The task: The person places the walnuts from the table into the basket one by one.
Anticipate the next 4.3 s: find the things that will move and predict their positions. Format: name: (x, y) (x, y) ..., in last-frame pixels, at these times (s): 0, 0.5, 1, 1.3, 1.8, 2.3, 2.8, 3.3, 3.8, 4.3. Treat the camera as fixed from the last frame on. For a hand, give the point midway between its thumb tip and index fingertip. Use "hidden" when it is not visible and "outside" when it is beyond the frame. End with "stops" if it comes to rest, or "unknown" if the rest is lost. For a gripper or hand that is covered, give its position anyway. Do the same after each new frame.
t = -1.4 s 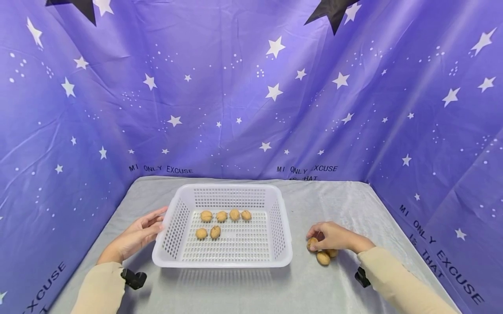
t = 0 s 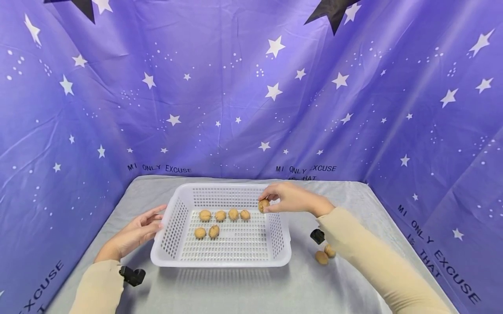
brown walnut: (263, 206) (235, 214) (228, 228) (229, 230) (229, 231) (236, 232) stops
tan walnut: (330, 251) (330, 251) (330, 251) (330, 251) (330, 251) (330, 251) (330, 251) (330, 251) (330, 250) (321, 228)
right hand: (264, 207) (237, 215) (229, 230) (230, 233) (230, 231) (244, 215) (291, 214) (321, 234) (332, 252) (324, 230)

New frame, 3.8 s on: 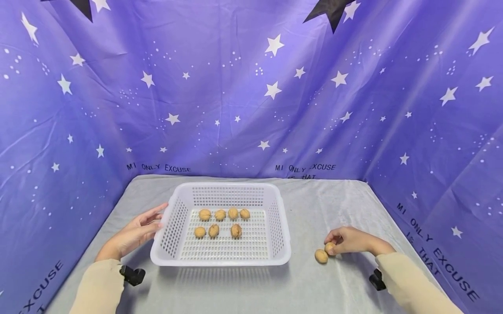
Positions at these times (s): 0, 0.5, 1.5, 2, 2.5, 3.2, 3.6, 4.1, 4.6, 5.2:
tan walnut: (330, 249) (321, 227) (260, 208) (249, 217) (248, 230) stops
right hand: (332, 251) (323, 229) (264, 210) (252, 221) (251, 232) (251, 224) (261, 218) (284, 220) (312, 243) (324, 258)

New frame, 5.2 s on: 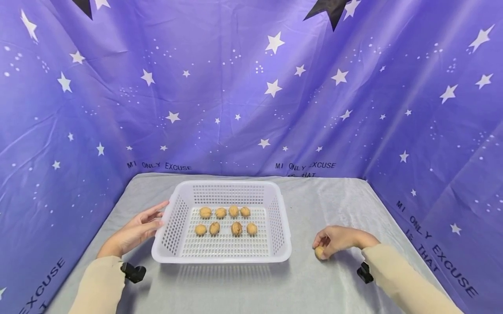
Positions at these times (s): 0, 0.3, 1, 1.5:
tan walnut: (321, 252) (315, 238) (280, 212) (239, 219)
right hand: (324, 256) (317, 242) (282, 215) (241, 222)

